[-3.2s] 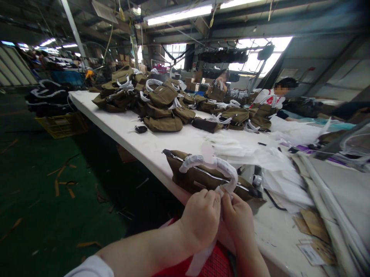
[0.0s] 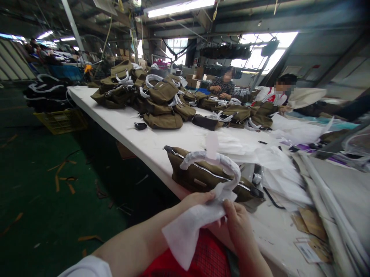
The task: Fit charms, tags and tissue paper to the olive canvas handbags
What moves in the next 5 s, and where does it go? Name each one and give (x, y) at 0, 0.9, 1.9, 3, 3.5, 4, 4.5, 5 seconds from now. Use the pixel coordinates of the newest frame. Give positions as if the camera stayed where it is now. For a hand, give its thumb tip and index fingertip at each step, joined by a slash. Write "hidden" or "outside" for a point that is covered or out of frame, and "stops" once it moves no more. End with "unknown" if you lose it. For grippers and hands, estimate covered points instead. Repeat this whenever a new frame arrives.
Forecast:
white tissue paper strip: (195, 222) (204, 208) (210, 197) (205, 203) (206, 210) (210, 208) (210, 207) (209, 202)
left hand: (217, 191)/(220, 217) (193, 224)/(195, 199) (194, 218)/(205, 204) (192, 222)/(195, 222) (192, 232)/(197, 212) (199, 233)/(201, 227) (199, 231)/(201, 223) (199, 221)/(201, 216)
right hand: (223, 199)/(222, 221) (197, 205)/(199, 211) unknown

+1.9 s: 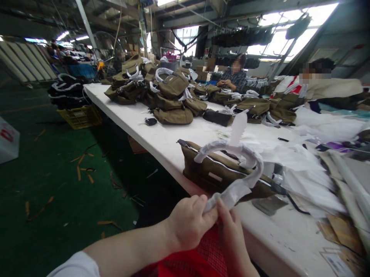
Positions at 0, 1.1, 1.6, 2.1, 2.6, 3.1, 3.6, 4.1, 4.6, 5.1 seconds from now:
white tissue paper strip: (227, 199) (220, 204) (221, 211) (225, 210) (225, 208) (225, 203) stops
left hand: (209, 218)/(220, 205) (207, 223)/(210, 223) (206, 232)/(211, 212) (213, 234)/(216, 228) (214, 232)/(216, 224) (214, 222)/(215, 216) (216, 227)/(219, 220) stops

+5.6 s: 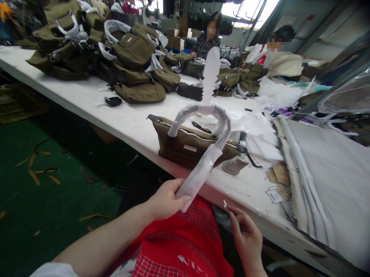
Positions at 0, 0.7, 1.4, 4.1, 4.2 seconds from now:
left hand: (188, 198)/(191, 192) (189, 199)/(193, 191) (192, 201)/(194, 192) (168, 173)/(177, 167) (144, 148)/(150, 147)
right hand: (230, 216)/(234, 226) (221, 210)/(220, 208) (221, 205)/(219, 212) unknown

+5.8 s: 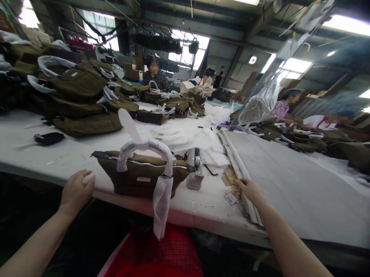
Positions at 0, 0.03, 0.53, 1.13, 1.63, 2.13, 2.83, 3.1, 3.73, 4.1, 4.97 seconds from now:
olive canvas handbag with wrapped handles: (143, 174) (143, 174) (143, 174) (143, 174) (143, 174) (143, 174) (136, 178) (135, 171) (122, 169) (153, 179) (159, 180)
brown hang tag with barcode label: hidden hidden hidden hidden hidden hidden (52, 254) (52, 222) (55, 206) (93, 205) (103, 203)
left hand: (93, 177)/(92, 173) (92, 179)/(92, 174) (95, 197)/(96, 191) (97, 202)/(98, 198) (93, 202)/(96, 197) (80, 243)/(84, 218) (83, 211)/(96, 206) (71, 199)/(84, 190) (70, 176)/(76, 177) (108, 172)/(114, 175) (110, 164)/(113, 172)
right hand: (236, 181)/(236, 185) (237, 180)/(236, 185) (227, 174)/(228, 178) (224, 174)/(224, 176) (243, 137)/(242, 141) (236, 153)/(233, 156) (130, 164)/(135, 167) (119, 152)/(123, 157) (99, 155)/(104, 161) (143, 163)/(142, 169) (119, 181)/(126, 186)

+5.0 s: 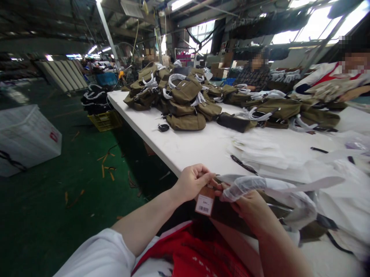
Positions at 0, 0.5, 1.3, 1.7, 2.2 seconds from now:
olive canvas handbag with wrapped handles: (257, 212) (258, 213) (254, 210) (263, 206) (262, 208)
brown hang tag with barcode label: (205, 202) (214, 214) (213, 210) (222, 208) (223, 211)
left hand: (217, 174)/(211, 178) (221, 173)/(215, 182) (224, 188)/(216, 189) (227, 175)/(230, 181) (225, 178)/(225, 182)
right hand: (219, 191)/(219, 196) (218, 189)/(219, 192) (220, 193)/(220, 197) (224, 182)/(221, 186) (224, 182)/(221, 189)

